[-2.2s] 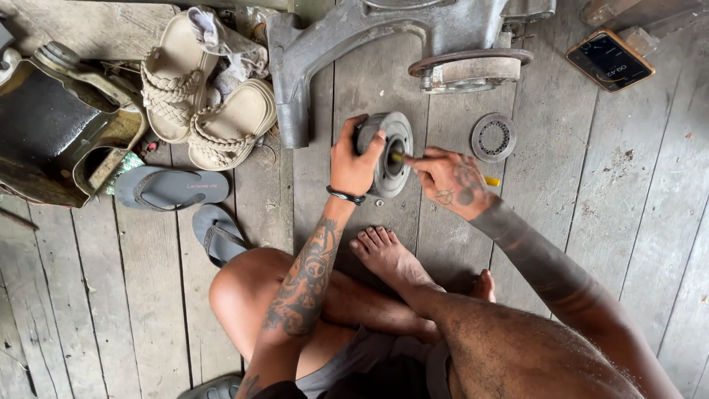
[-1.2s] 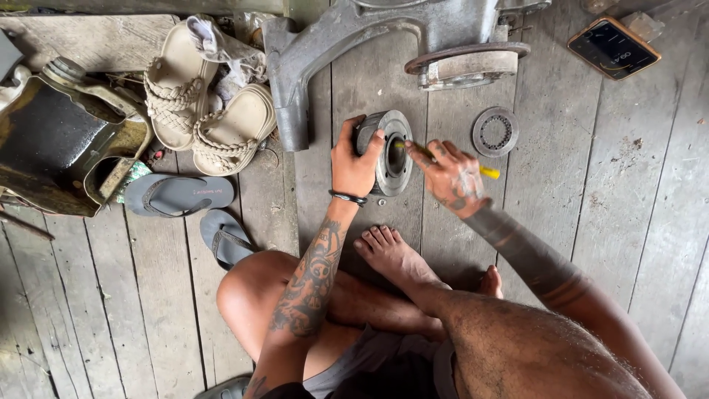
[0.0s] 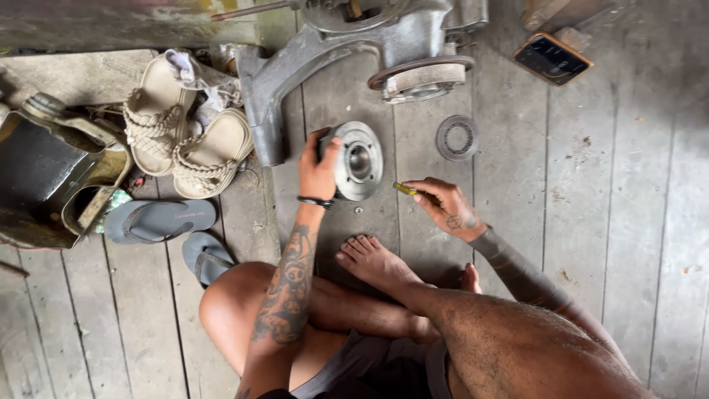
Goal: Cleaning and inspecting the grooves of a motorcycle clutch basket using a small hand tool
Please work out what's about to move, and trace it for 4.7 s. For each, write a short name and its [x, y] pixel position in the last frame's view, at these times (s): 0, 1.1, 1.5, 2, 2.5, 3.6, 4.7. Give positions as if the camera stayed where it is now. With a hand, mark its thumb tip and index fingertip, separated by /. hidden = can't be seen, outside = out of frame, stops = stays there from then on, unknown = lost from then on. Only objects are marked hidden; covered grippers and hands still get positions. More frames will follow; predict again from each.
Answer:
round finned metal clutch basket: [354, 161] [326, 154] [335, 173] [353, 150] [367, 148] [375, 158] [378, 166]
small yellow-handled brush: [430, 197] outside [465, 213] [430, 182] [417, 169] [422, 183] [428, 194]
left hand: [337, 138]/[331, 128] [316, 174]/[287, 160] [320, 189]/[296, 163] [330, 137]/[324, 122] [346, 127]/[346, 111] [366, 143]/[359, 121] [381, 161]/[372, 135]
right hand: [416, 195]/[404, 185] outside/[698, 189] [442, 225]/[413, 211] [418, 176]/[412, 162] [394, 164]/[386, 164] [401, 182]/[394, 181] [407, 185]/[399, 185]

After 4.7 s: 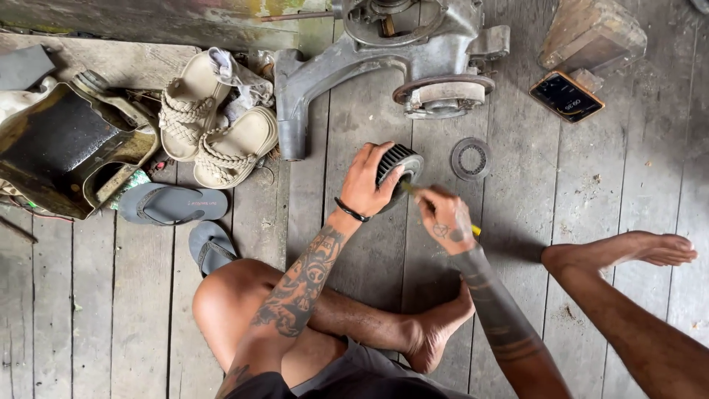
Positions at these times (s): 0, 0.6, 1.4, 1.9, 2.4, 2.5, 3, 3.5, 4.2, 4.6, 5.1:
round finned metal clutch basket: [398, 173] [402, 169] [402, 168] [400, 168] [397, 169] [399, 169] [396, 171] [393, 170] [381, 166] stops
small yellow-handled brush: [441, 208] [435, 209] [421, 214] [417, 214] [435, 198] [428, 192] [448, 171] [427, 182] [401, 216] [431, 202] [439, 192]
left hand: [401, 168]/[395, 143] [404, 163]/[398, 141] [399, 161]/[395, 140] [398, 162]/[396, 141] [375, 148]/[392, 132] [379, 150]/[396, 133] [372, 152]/[390, 135] [372, 151]/[382, 134] [344, 141]/[358, 132] stops
right hand: [421, 198]/[413, 197] [415, 202]/[407, 198] [407, 203]/[400, 200] [403, 209]/[398, 201] [428, 188]/[422, 177] [417, 179]/[414, 170] [427, 168]/[418, 160] [417, 168]/[408, 161] [383, 206]/[378, 192] [419, 186]/[412, 175] [426, 179]/[418, 168]

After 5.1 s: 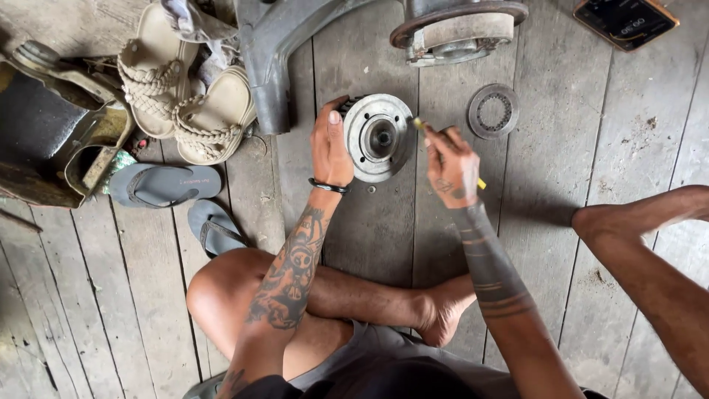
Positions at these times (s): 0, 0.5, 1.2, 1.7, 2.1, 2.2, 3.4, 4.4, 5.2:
round finned metal clutch basket: [378, 137] [375, 135] [374, 134] [369, 138] [367, 128] [372, 130] [356, 112] [376, 155] [392, 134]
small yellow-handled brush: [450, 154] [419, 162] [435, 172] [414, 126] [455, 185] [490, 204] outside [438, 165] [442, 154]
left hand: [330, 112]/[348, 94] [323, 114]/[346, 94] [327, 109]/[346, 91] [325, 112]/[342, 96] [328, 98]/[343, 83] [346, 105]/[344, 89] [359, 125]/[320, 106] [384, 164]/[344, 135] [399, 133]/[378, 100]
right hand: [434, 140]/[424, 126] [394, 155]/[383, 146] [417, 157]/[406, 146] [388, 123]/[373, 114] [432, 174]/[420, 164] [458, 195]/[449, 184] [592, 269]/[593, 245] [416, 162]/[406, 162] [416, 154]/[405, 144]

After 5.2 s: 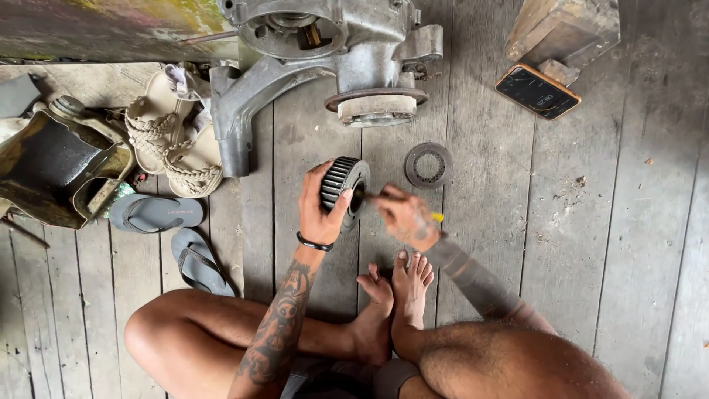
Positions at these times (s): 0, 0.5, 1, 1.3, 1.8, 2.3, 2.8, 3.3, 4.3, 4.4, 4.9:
round finned metal clutch basket: [346, 192] [349, 177] [345, 178] [349, 177] [350, 177] [352, 178] [350, 176] [347, 180] stops
small yellow-handled brush: [403, 207] [404, 193] [400, 193] [401, 203] [406, 202] [406, 205] [404, 206] [400, 207] [395, 217] [391, 221] [389, 218]
left hand: [351, 191]/[335, 163] [360, 171]/[345, 144] [345, 168]/[335, 144] [356, 171]/[343, 145] [360, 173]/[347, 146] [363, 174]/[348, 147] [357, 172]/[344, 145] [349, 182]/[337, 154] [341, 188]/[333, 158] [342, 190]/[334, 159] [343, 191]/[327, 162]
right hand: [379, 206]/[371, 197] [387, 194]/[371, 190] [377, 202]/[366, 193] [379, 202]/[364, 200] [383, 198]/[373, 199] [381, 199]/[372, 204] [380, 200]/[371, 202] [382, 205]/[366, 203] [374, 211]/[362, 209] [371, 218]/[359, 215] [371, 212]/[359, 208]

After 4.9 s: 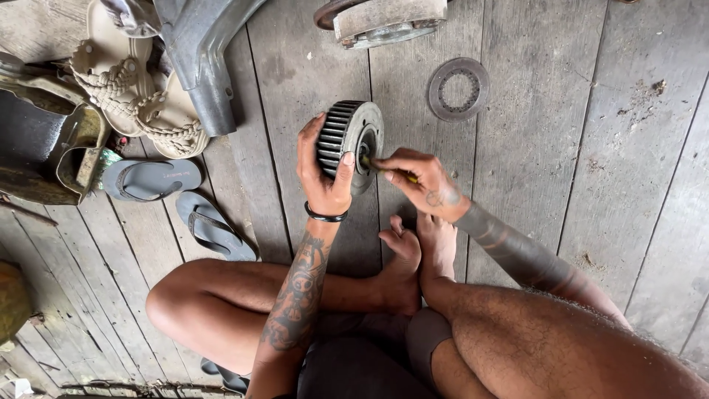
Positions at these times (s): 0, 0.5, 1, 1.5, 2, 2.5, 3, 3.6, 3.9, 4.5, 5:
round finned metal clutch basket: [351, 145] [355, 144] [356, 145] [359, 143] [369, 129] [367, 131] [363, 128] stops
small yellow-handled brush: [410, 175] [415, 165] [423, 155] [429, 146] [421, 169] [432, 147] [424, 147] [432, 136] [429, 141] [425, 142] [423, 155]
left hand: [352, 154]/[328, 118] [358, 149]/[334, 114] [360, 153]/[337, 115] [366, 148]/[344, 111] [388, 133]/[365, 95] [384, 134]/[362, 96] [374, 123]/[350, 90] [378, 124]/[349, 90] [374, 128]/[342, 93] [368, 129]/[338, 98] [370, 135]/[339, 103]
right hand: [388, 170]/[373, 166] [396, 165]/[385, 169] [402, 159]/[393, 164] [406, 146]/[397, 152] [399, 166]/[392, 167] [405, 146]/[394, 152] [400, 142]/[395, 147] [398, 138]/[396, 146] [393, 145]/[394, 154] [396, 147]/[404, 157] [394, 156]/[397, 164]

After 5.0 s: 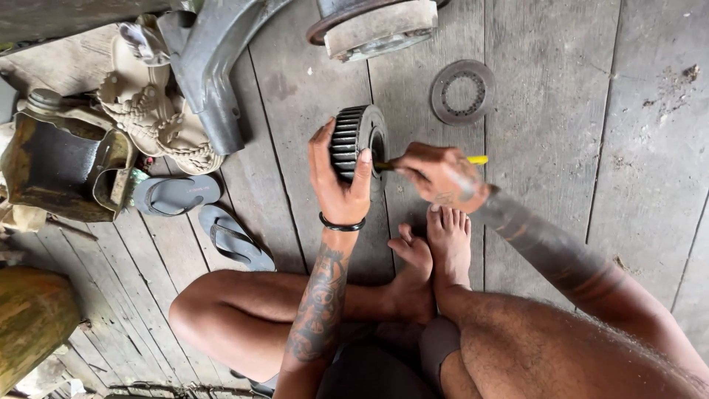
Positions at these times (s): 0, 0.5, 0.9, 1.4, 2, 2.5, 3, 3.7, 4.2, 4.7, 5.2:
round finned metal clutch basket: [359, 149] [356, 148] [357, 148] [354, 160] [346, 164] stops
small yellow-handled brush: [431, 163] [434, 142] [426, 158] [409, 204] [415, 171] [405, 182] [408, 179] [409, 183] [408, 181] [405, 179] [409, 175]
left hand: [370, 152]/[338, 121] [376, 151]/[342, 120] [368, 155]/[337, 121] [352, 178]/[328, 137] [343, 182]/[313, 152] [325, 184]/[302, 154] [325, 187]/[301, 159] [320, 188]/[300, 160] [329, 188]/[306, 159] [319, 190]/[299, 161] [322, 188]/[300, 161]
right hand: [401, 166]/[405, 173] [403, 143]/[404, 152] [396, 156]/[398, 160] [389, 191]/[386, 192] [391, 167]/[387, 170] [384, 183]/[383, 185] [387, 174]/[384, 176] [388, 185]/[377, 187] [390, 189]/[378, 191] [386, 186]/[376, 190] [389, 181]/[380, 183]

